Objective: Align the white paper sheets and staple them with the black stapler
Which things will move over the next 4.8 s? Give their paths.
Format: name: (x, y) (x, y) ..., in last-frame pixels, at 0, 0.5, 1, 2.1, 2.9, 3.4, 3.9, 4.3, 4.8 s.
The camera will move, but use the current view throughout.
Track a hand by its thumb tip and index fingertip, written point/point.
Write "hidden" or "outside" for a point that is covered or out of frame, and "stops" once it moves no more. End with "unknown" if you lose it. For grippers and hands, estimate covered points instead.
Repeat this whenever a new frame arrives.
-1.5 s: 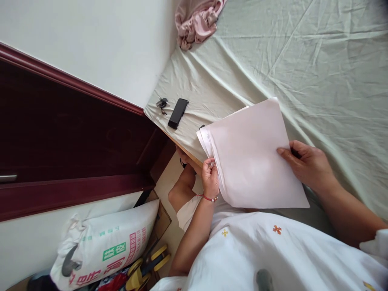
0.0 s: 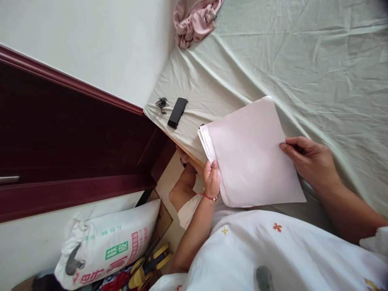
stack of white paper sheets: (252, 155) (251, 156) (249, 158) (249, 144) (243, 152) (240, 153) (245, 152) (261, 178) (250, 162)
left hand: (216, 160)/(220, 158) (216, 161)/(221, 163) (217, 162)/(218, 160) (235, 169)/(231, 166) (195, 172)/(185, 162) (205, 172)/(196, 164) (210, 176)/(202, 166) (209, 175)/(208, 169) (211, 169)/(205, 164)
right hand: (279, 146)/(278, 145) (278, 146)/(278, 146) (279, 145)/(278, 144) (280, 148)/(277, 136) (280, 170)/(282, 168) (274, 166)/(274, 168) (272, 172)/(277, 173) (278, 175)/(267, 165) (272, 163)/(268, 160)

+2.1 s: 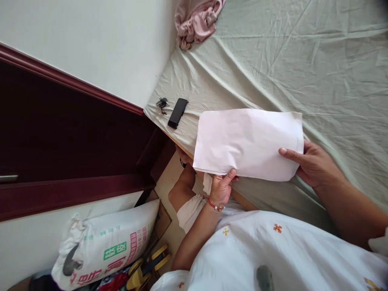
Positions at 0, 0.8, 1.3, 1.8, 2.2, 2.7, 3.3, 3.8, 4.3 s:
stack of white paper sheets: (249, 145) (243, 153) (239, 153) (245, 152) (260, 179) (249, 163) (229, 149) (255, 161) (260, 167)
left hand: (235, 170)/(231, 167) (195, 172)/(185, 162) (205, 172)/(196, 164) (210, 176)/(202, 166) (209, 175)/(208, 169) (211, 169)/(205, 164) (195, 158)/(189, 168) (222, 148)/(212, 157) (217, 153)/(212, 154)
right hand: (279, 149)/(276, 137) (279, 170)/(281, 169) (274, 166)/(273, 168) (271, 173)/(276, 173) (277, 175)/(266, 166) (271, 163)/(268, 161) (277, 148)/(294, 119) (281, 147)/(282, 155) (281, 150)/(282, 158)

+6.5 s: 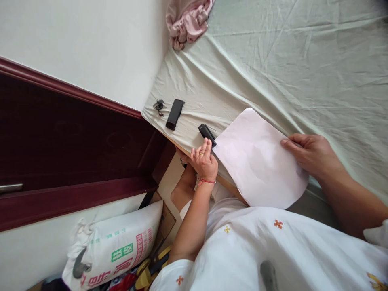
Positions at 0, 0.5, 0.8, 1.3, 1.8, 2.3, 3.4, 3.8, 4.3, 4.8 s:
stack of white paper sheets: (261, 162) (261, 162) (262, 161) (262, 155) (264, 156) (268, 139) (258, 148) (259, 145) stops
left hand: (210, 153)/(213, 140) (180, 136)/(178, 128) (179, 123)/(166, 114) (180, 115)/(170, 109) (183, 117)/(169, 113) (191, 147)/(191, 149) (221, 153)/(219, 160) (219, 153)/(219, 158) (219, 154)/(213, 154) (220, 153)/(217, 154)
right hand: (282, 143)/(282, 151) (282, 143)/(283, 152) (282, 142)/(282, 152) (282, 139)/(283, 151) (283, 139)/(283, 150) (300, 127)/(298, 132) (282, 141)/(283, 145) (285, 140)/(287, 146) (285, 141)/(290, 148) (284, 140)/(290, 147)

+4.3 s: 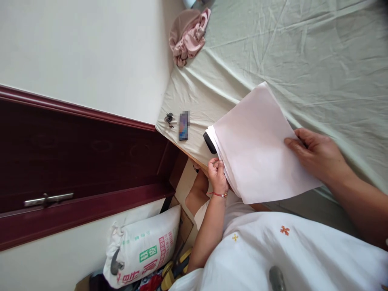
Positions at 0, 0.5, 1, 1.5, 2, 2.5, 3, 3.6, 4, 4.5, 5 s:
stack of white paper sheets: (262, 147) (261, 147) (262, 148) (264, 152) (264, 153) (265, 154) (265, 152) (266, 157) (263, 160) (262, 156) (263, 155)
left hand: (222, 160)/(217, 160) (222, 159)/(221, 159) (222, 159)/(223, 158) (226, 160)/(225, 161) (226, 159)/(222, 160) (225, 160)/(222, 156) (227, 159)/(219, 161) (226, 159)/(226, 159) (226, 160)/(221, 155) (227, 160)/(225, 157) (226, 160)/(225, 159)
right hand: (286, 142)/(293, 148) (284, 141)/(293, 148) (285, 141)/(293, 148) (287, 141)/(288, 142) (289, 143)/(289, 141) (289, 143)/(290, 142) (288, 141)/(289, 140) (288, 141)/(289, 144) (284, 144)/(284, 147) (281, 146)/(286, 149) (288, 142)/(286, 141)

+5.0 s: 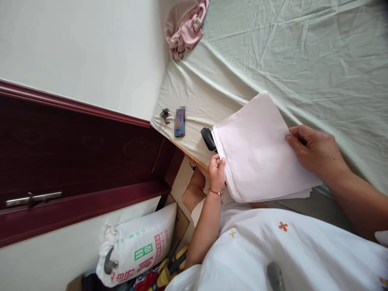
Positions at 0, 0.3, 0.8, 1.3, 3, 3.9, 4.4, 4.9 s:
stack of white paper sheets: (262, 152) (263, 155) (262, 153) (261, 155) (236, 134) (251, 123) (243, 144) (238, 151)
left hand: (225, 157)/(223, 156) (223, 156)/(224, 158) (224, 158)/(224, 159) (224, 158)/(225, 158) (215, 154)/(216, 148) (203, 164)/(194, 156) (206, 169)/(198, 163) (205, 173)/(197, 162)
right hand: (287, 139)/(284, 138) (285, 140)/(283, 139) (286, 137)/(286, 137) (284, 139)/(282, 136) (286, 132)/(284, 126) (287, 145)/(288, 138) (282, 158)/(281, 155) (278, 169)/(276, 170)

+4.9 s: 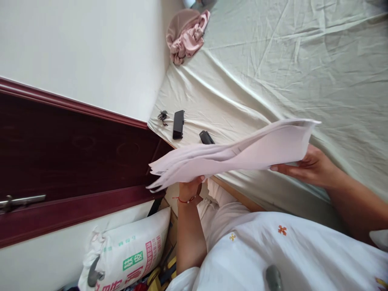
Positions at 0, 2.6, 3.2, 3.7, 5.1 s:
stack of white paper sheets: (236, 154) (228, 143) (249, 160) (261, 166) hidden
left hand: (203, 175)/(195, 165) (198, 162)/(199, 159) (217, 154)/(211, 163) (218, 160)/(214, 163) (206, 158)/(210, 145)
right hand: (275, 172)/(273, 172) (271, 151)/(271, 140) (273, 151)/(273, 140) (277, 147)/(282, 157) unknown

